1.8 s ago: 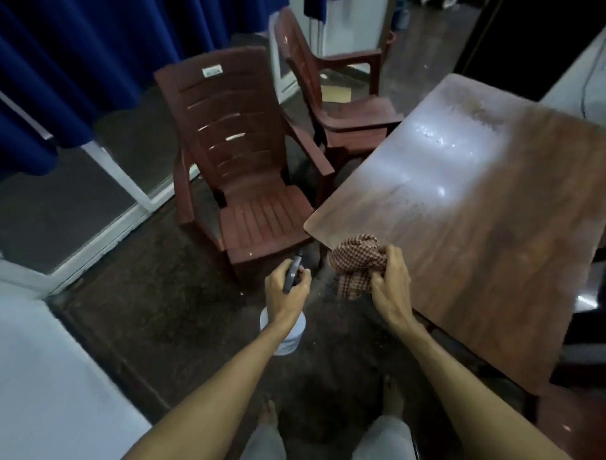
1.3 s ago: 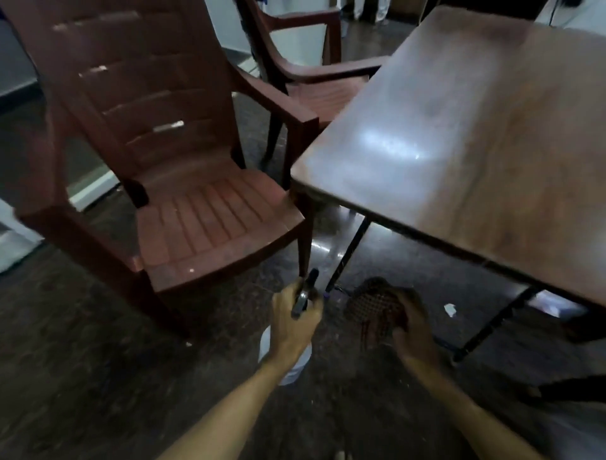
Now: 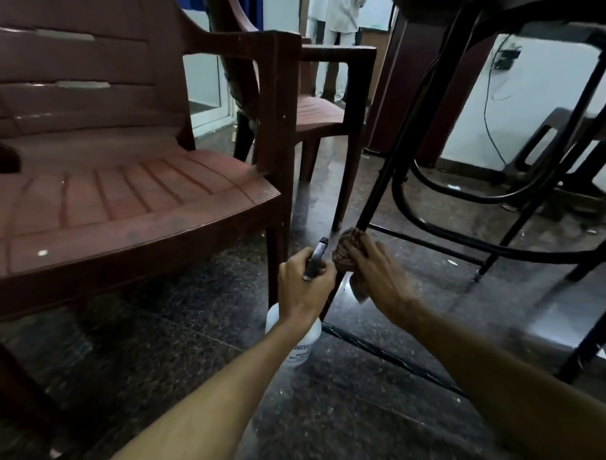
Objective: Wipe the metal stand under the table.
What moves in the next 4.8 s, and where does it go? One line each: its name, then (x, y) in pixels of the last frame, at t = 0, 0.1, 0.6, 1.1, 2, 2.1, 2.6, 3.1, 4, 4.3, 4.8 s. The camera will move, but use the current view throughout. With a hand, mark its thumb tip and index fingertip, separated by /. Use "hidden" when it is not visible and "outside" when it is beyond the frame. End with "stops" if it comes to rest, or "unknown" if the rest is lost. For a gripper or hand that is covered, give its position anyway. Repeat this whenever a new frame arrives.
white spray bottle with black nozzle: (297, 327) (291, 330) (284, 352) (275, 371) (261, 400) (258, 398) (270, 402) (283, 402) (269, 403) (299, 415) (331, 422)
red checkered cloth: (350, 256) (354, 236) (356, 218) (331, 332) (316, 327) (318, 328) (341, 352) (361, 317) (356, 354) (347, 338) (431, 387)
left hand: (327, 263)/(322, 276) (320, 267)/(314, 281) (315, 294)/(307, 307) (310, 314)/(301, 328) (292, 342)/(287, 353) (289, 340)/(283, 352) (302, 343)/(294, 355) (320, 345)/(312, 360) (305, 346)/(295, 358) (332, 358)/(327, 365) (372, 372)/(366, 380)
right hand: (358, 277)/(349, 237) (354, 246)/(349, 222) (365, 241)/(361, 217) (336, 335)/(326, 323) (324, 350)/(315, 331) (327, 353)/(319, 331) (339, 365)/(335, 344) (373, 325)/(370, 306) (359, 372)/(360, 343) (358, 367)/(357, 334) (439, 403)/(437, 373)

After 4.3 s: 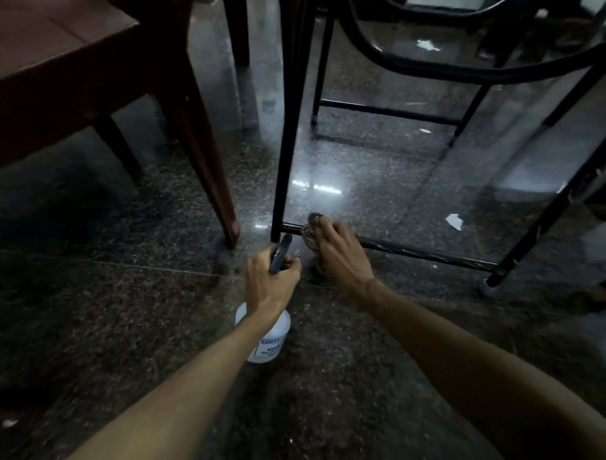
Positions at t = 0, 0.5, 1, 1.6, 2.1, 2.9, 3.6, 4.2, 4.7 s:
white spray bottle with black nozzle: (267, 322) (302, 321) (401, 337) (404, 336) (326, 319) (250, 325) (500, 291) (560, 191) (503, 220)
red checkered cloth: (313, 234) (407, 262) (542, 286) (511, 264) (442, 256) (298, 234) outside outside outside
left hand: (295, 258)/(289, 267) (342, 262)/(335, 271) (457, 293)/(450, 304) (458, 291)/(449, 298) (367, 267)/(360, 274) (282, 263)/(274, 274) (574, 231)/(570, 241) outside (577, 151)/(572, 160)
right hand: (329, 261)/(323, 227) (416, 275)/(412, 246) (559, 305)/(562, 276) (512, 279)/(521, 252) (437, 263)/(436, 245) (308, 258)/(301, 233) outside outside outside

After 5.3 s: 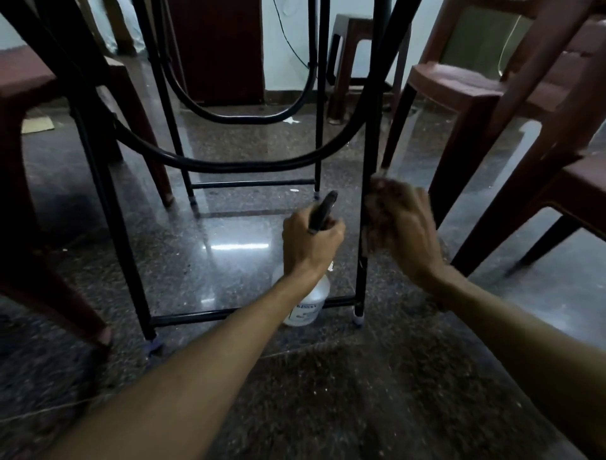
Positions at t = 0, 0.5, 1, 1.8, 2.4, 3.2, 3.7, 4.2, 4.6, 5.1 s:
white spray bottle with black nozzle: (305, 285) (311, 278) (310, 329) (300, 342) (302, 357) (286, 375) (233, 390) (145, 436) (97, 445) (66, 407)
red checkered cloth: (379, 211) (375, 194) (379, 226) (366, 280) (363, 304) (356, 288) (314, 313) (243, 318) (157, 329) (124, 264)
left hand: (336, 222)/(330, 235) (342, 220)/(335, 228) (342, 275)/(335, 286) (329, 287)/(326, 296) (332, 303)/(328, 311) (319, 318)/(315, 329) (260, 325)/(255, 335) (169, 352)/(165, 365) (120, 354)/(112, 371) (88, 321)/(72, 344)
right hand: (372, 204)/(367, 192) (372, 197)/(363, 179) (361, 235)/(360, 216) (377, 290)/(372, 264) (369, 308)/(362, 294) (357, 310)/(349, 283) (309, 331)/(305, 299) (242, 326)/(234, 305) (165, 332)/(152, 312) (142, 291)/(103, 267)

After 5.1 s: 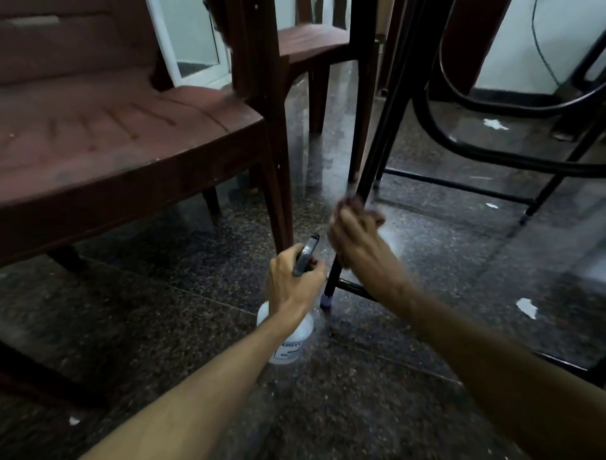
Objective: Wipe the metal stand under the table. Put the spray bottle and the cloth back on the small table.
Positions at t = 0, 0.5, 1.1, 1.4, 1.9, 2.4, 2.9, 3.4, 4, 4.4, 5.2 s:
white spray bottle with black nozzle: (289, 322) (299, 299) (319, 217) (301, 240) (318, 256) (297, 295) (272, 343) (321, 361) (408, 396) hidden hidden
red checkered cloth: (350, 223) (379, 233) (395, 77) (382, 165) (434, 100) (360, 208) (327, 290) (389, 316) (567, 368) hidden hidden
left hand: (317, 261)/(307, 274) (336, 224)/(320, 243) (371, 126)/(357, 138) (348, 152)/(335, 169) (361, 179)/(355, 189) (330, 223)/(317, 240) (303, 276)/(295, 290) (359, 302)/(352, 311) (462, 324)/(463, 336) unknown
right hand: (352, 253)/(337, 219) (375, 236)/(365, 219) (392, 107)/(395, 44) (390, 176)/(373, 145) (464, 95)/(456, 59) (364, 215)/(366, 184) (332, 312)/(320, 290) (397, 331)/(394, 313) (605, 404)/(558, 362) unknown

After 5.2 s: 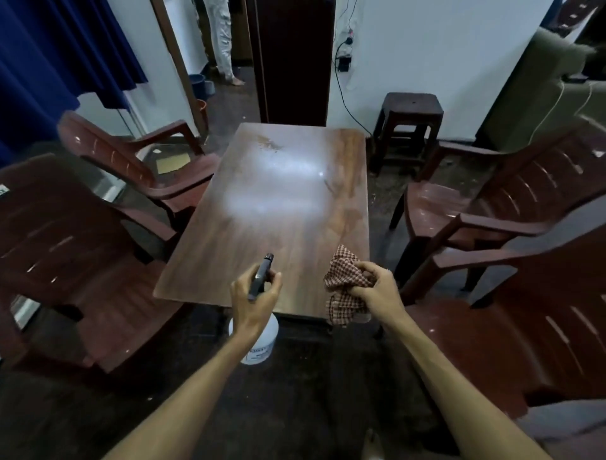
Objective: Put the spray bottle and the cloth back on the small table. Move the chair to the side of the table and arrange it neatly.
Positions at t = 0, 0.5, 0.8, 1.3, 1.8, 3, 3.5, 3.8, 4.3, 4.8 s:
white spray bottle with black nozzle: (255, 328) (326, 260) (329, 232) (327, 183) (334, 144) (340, 128) (341, 134) stops
red checkered cloth: (345, 283) (379, 215) (372, 190) (345, 145) (337, 119) (315, 128) (321, 136) (323, 127) stops
left hand: (277, 276)/(274, 285) (338, 212)/(341, 216) (334, 186)/(338, 191) (320, 144)/(325, 146) (323, 112)/(327, 114) (331, 110)/(329, 113) (340, 117)/(340, 122) (363, 117)/(368, 125) (443, 111)/(452, 114) (512, 107)/(523, 110)
right hand: (350, 295)/(348, 270) (388, 216)/(381, 197) (380, 186)/(372, 173) (352, 140)/(344, 132) (344, 112)/(334, 107) (321, 117)/(309, 122) (321, 124)/(315, 131) (324, 116)/(315, 119) (422, 105)/(424, 106) (495, 103)/(497, 109)

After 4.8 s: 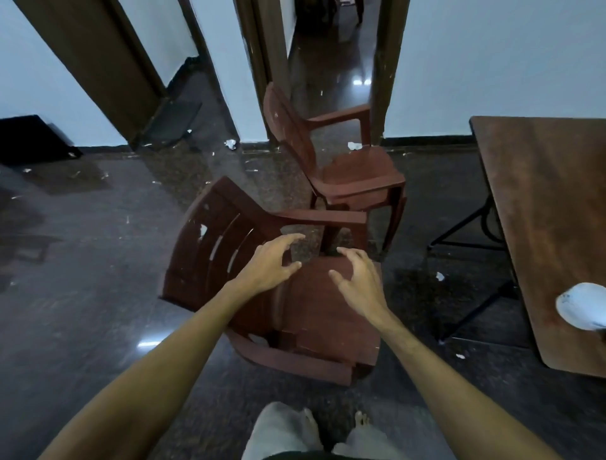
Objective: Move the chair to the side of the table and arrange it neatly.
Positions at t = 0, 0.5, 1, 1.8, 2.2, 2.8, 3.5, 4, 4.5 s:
maroon plastic armchair: (279, 299) (279, 299) (298, 286) (350, 299) (376, 298) (375, 299) (380, 311) stops
maroon plastic armchair: (331, 166) (331, 166) (331, 166) (331, 166) (331, 166) (331, 166) (331, 166) (334, 170) (354, 173)
left hand: (300, 266)/(302, 236) (234, 233)/(247, 211) (191, 214)/(213, 221) (243, 220)/(258, 234) (276, 223)/(289, 239) (281, 221)/(294, 238) (268, 137)/(290, 130) (264, 111)/(280, 118) (291, 104)/(302, 117)
right hand: (331, 270)/(339, 247) (249, 247)/(271, 231) (155, 251)/(207, 240) (230, 264)/(247, 251) (268, 269)/(284, 251) (274, 268)/(287, 255) (257, 147)/(287, 142) (270, 130)/(283, 128) (293, 132)/(299, 133)

